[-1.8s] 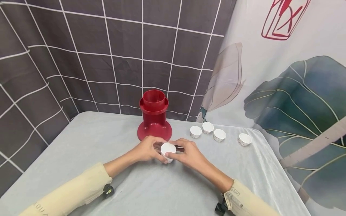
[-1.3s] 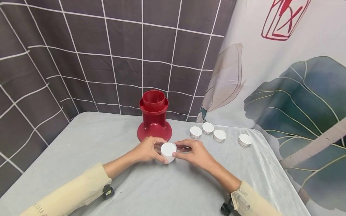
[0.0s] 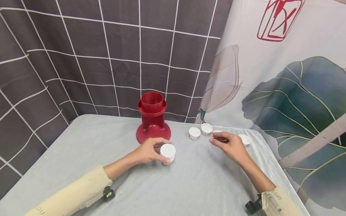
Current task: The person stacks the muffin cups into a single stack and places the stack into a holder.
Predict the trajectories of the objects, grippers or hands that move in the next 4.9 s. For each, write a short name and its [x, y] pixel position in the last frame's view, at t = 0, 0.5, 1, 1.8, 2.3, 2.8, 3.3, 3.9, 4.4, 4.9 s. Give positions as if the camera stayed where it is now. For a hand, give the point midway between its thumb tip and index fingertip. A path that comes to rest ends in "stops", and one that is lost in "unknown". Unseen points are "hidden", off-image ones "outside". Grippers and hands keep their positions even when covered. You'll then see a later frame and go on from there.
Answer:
right hand: [214, 137] [220, 136] [227, 136] [237, 134] [245, 134] [251, 135] [252, 139] [249, 140] [250, 139] [249, 137]

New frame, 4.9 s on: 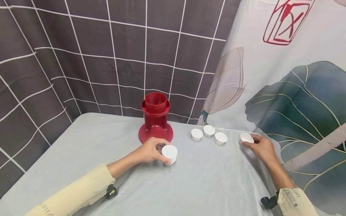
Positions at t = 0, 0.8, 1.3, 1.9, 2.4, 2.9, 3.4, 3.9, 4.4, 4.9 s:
white paper muffin cup: [247, 139] [243, 136] [239, 134] [236, 131] [226, 131] [215, 133] [205, 133] [199, 133] [192, 137] [185, 139]
right hand: [252, 139] [247, 136] [243, 134] [238, 131] [229, 130] [218, 132] [207, 133] [200, 134] [194, 137] [186, 140]

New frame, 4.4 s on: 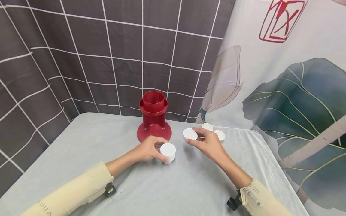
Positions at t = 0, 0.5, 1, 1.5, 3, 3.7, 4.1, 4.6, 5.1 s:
white paper muffin cup: [190, 135] [183, 138] [178, 140] [172, 143] [168, 150] stops
right hand: [192, 135] [184, 138] [178, 140] [172, 143] [169, 150] stops

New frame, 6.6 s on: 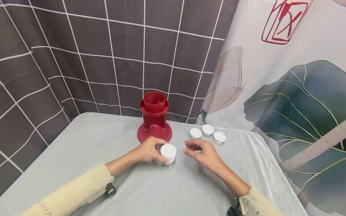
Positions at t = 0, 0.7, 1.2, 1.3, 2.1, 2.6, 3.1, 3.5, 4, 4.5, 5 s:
right hand: [186, 148] [200, 141] [205, 137] [207, 136] [216, 132] [221, 131] [222, 133] [221, 136] [220, 140] [221, 137] [222, 136]

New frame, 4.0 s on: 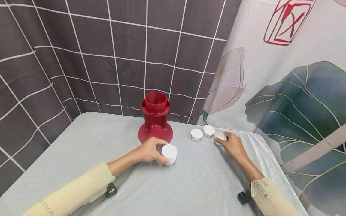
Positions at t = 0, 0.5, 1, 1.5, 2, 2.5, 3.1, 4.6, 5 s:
white paper muffin cup: [220, 138] [220, 138] [220, 139] [223, 135] [225, 133] [224, 131] [216, 129] [194, 132] [190, 134]
right hand: [221, 140] [222, 138] [223, 137] [226, 133] [227, 131] [225, 129] [217, 127] [195, 131] [191, 133]

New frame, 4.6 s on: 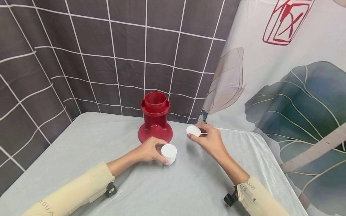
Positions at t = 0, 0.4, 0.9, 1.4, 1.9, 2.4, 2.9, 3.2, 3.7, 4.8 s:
white paper muffin cup: [194, 132] [190, 134] [183, 136] [176, 141] [171, 143] [169, 148] [169, 150] stops
right hand: [194, 131] [190, 133] [183, 136] [176, 140] [171, 144] [168, 149] [169, 151] stops

